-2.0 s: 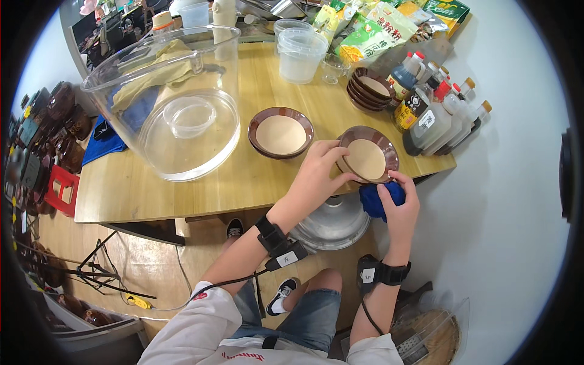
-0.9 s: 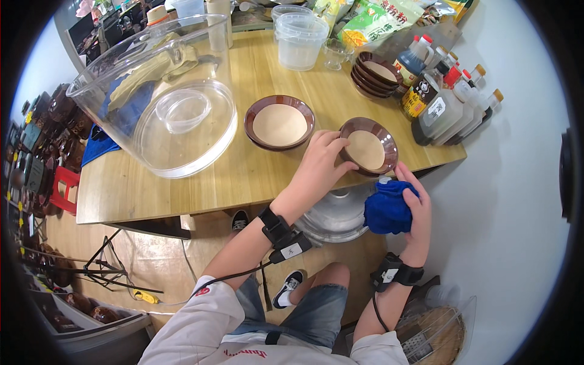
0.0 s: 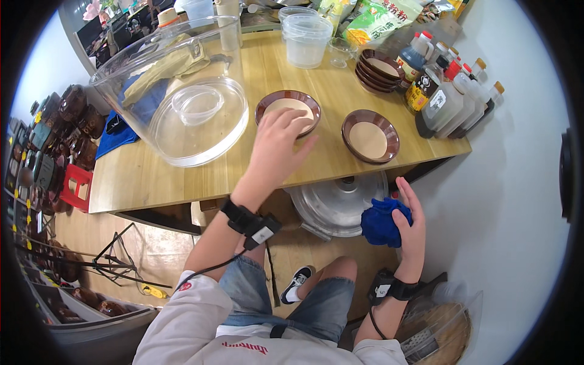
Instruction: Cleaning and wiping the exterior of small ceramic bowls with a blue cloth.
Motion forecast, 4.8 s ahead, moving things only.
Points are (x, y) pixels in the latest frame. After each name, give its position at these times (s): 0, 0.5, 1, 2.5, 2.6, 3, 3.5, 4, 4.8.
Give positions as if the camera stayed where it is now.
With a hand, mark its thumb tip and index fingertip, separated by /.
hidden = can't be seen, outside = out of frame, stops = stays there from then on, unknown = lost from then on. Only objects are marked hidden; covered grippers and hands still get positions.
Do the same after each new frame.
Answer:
brown and beige ceramic bowl: (288, 111) (287, 112) (293, 98) (291, 309) (290, 309) (296, 313) (290, 318) (289, 318) (283, 318)
blue cloth: (384, 223) (379, 236) (386, 245) (324, 340) (329, 339) (298, 316) (288, 321) (284, 322) (293, 302)
left hand: (313, 138)/(308, 121) (294, 135)/(294, 130) (295, 125)/(295, 121) (265, 286)/(292, 282) (264, 285)/(292, 282) (279, 288)/(302, 288) (282, 290)/(302, 294) (288, 296)/(300, 299) (276, 292)/(292, 294)
right hand: (394, 210)/(401, 182) (389, 224)/(395, 197) (398, 235)/(404, 205) (324, 336)/(329, 315) (333, 333)/(339, 313) (304, 330)/(316, 308) (300, 334)/(303, 309) (281, 330)/(289, 306) (291, 307)/(298, 297)

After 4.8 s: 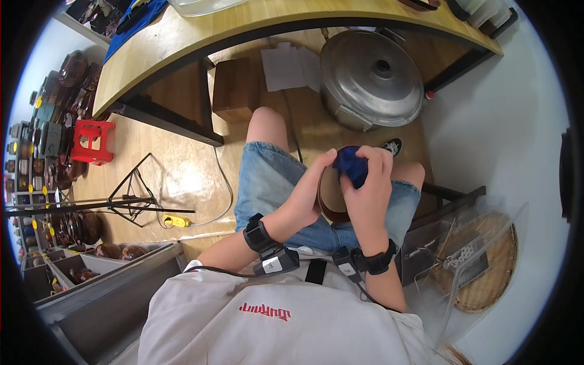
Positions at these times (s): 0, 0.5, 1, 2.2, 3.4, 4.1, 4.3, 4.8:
brown and beige ceramic bowl: (341, 189) (350, 188) (356, 180) (346, 170) (347, 180) (344, 171) (346, 173) (347, 191)
blue cloth: (352, 165) (368, 167) (362, 206) (344, 180) (380, 181) (342, 186) (352, 194) (363, 167)
left hand: (330, 151)/(348, 159) (346, 153)/(360, 150) (344, 144)/(362, 152) (331, 143)/(350, 147) (336, 137)/(360, 150) (334, 137)/(351, 146) (333, 140)/(352, 148) (343, 154)/(356, 144)
right hand: (347, 177)/(360, 154) (357, 170)/(374, 151) (357, 205)/(359, 182) (341, 193)/(346, 166) (379, 188)/(381, 159) (338, 197)/(344, 172) (348, 192)/(356, 165) (351, 174)/(365, 152)

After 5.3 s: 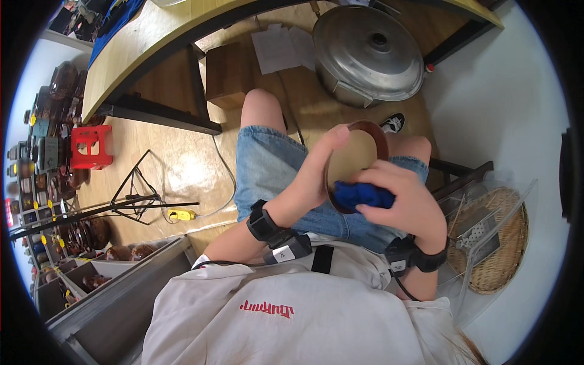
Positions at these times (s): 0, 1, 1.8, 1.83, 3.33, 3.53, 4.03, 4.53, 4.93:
brown and beige ceramic bowl: (356, 165) (354, 164) (355, 156) (354, 154) (365, 167) (359, 168) (356, 175) stops
blue cloth: (363, 195) (365, 202) (353, 201) (360, 198) (398, 192) (421, 175) (385, 170) (397, 178) (401, 184)
left hand: (340, 125)/(364, 130) (333, 116)/(363, 132) (334, 113)/(363, 126) (332, 112)/(363, 125) (362, 168)/(355, 170) (344, 136)/(352, 147) (354, 140)/(361, 151) (356, 139)/(364, 150) (346, 136)/(356, 151)
right hand: (365, 202)/(360, 174) (370, 208)/(357, 186) (354, 198)/(353, 169) (357, 200)/(356, 169) (413, 176)/(405, 159) (421, 189)/(433, 156) (387, 194)/(379, 173) (399, 201)/(394, 182) (403, 207)/(398, 189)

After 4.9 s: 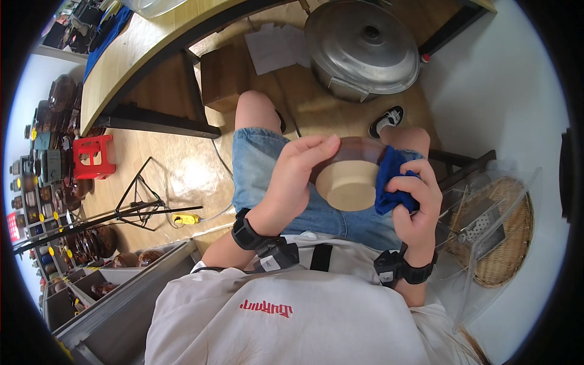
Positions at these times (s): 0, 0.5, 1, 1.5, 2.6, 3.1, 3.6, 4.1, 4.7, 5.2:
brown and beige ceramic bowl: (349, 174) (343, 167) (348, 173) (349, 154) (348, 180) (343, 149) (344, 157) (347, 147) (342, 185) (343, 173)
blue cloth: (395, 180) (391, 176) (388, 176) (395, 176) (381, 170) (400, 174) (397, 159) (392, 169) (386, 173) (380, 159)
left hand: (333, 134)/(345, 148) (325, 126)/(339, 138) (337, 134)/(349, 146) (309, 116)/(332, 115) (345, 148)/(353, 160) (311, 113)/(324, 124) (316, 125)/(325, 141) (304, 122)/(320, 126) (334, 144)/(350, 154) (335, 142)/(350, 151)
right hand: (399, 203)/(392, 185) (380, 199)/(383, 171) (382, 193)/(377, 173) (384, 191)/(388, 169) (379, 193)/(371, 171) (393, 187)/(393, 167) (387, 176)/(390, 150) (384, 178)/(389, 158) (384, 178)/(381, 164) (377, 175)/(373, 153)

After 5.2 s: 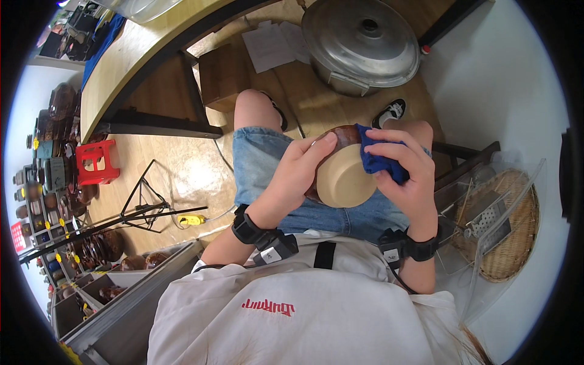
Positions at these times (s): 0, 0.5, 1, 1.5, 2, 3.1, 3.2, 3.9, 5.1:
brown and beige ceramic bowl: (344, 170) (325, 121) (342, 148) (343, 158) (352, 164) (355, 141) (355, 141) (362, 187) (369, 161)
blue cloth: (381, 155) (348, 185) (408, 141) (403, 153) (424, 156) (392, 189) (399, 184) (419, 162) (428, 162)
left hand: (335, 138)/(351, 148) (274, 95)/(309, 86) (298, 116)/(329, 115) (312, 128)/(338, 125) (317, 131)/(343, 129) (311, 113)/(343, 109) (311, 113)/(343, 109) (332, 137)/(368, 148) (339, 121)/(371, 122)
right hand: (379, 171)/(374, 149) (347, 187)/(343, 173) (407, 148)/(416, 124) (392, 167)/(400, 125) (450, 142)/(443, 113) (377, 204)/(395, 187) (388, 198)/(406, 180) (412, 169)/(416, 145) (435, 160)/(439, 143)

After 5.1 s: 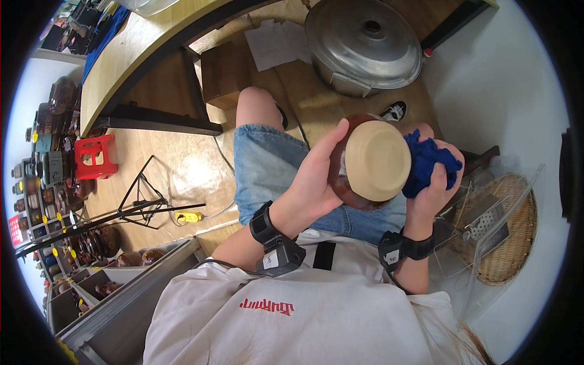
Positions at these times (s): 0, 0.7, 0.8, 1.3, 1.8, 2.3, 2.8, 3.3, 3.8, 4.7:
brown and beige ceramic bowl: (370, 162) (358, 132) (357, 131) (354, 133) (354, 133) (348, 128) (337, 119) (364, 143) (364, 147) (374, 144)
blue cloth: (429, 163) (383, 179) (418, 173) (399, 146) (388, 161) (372, 168) (355, 175) (441, 160) (396, 146) (432, 169)
left hand: (341, 121)/(372, 123) (317, 112)/(346, 104) (316, 112)/(343, 103) (313, 114)/(343, 103) (315, 116)/(345, 105) (311, 113)/(345, 102) (306, 105)/(342, 98) (335, 119)/(362, 113) (342, 128)/(367, 124) (354, 127)/(379, 127)
right hand: (435, 162)/(439, 145) (372, 197)/(391, 175) (432, 185)/(443, 160) (389, 153)/(403, 134) (369, 175)/(387, 158) unknown

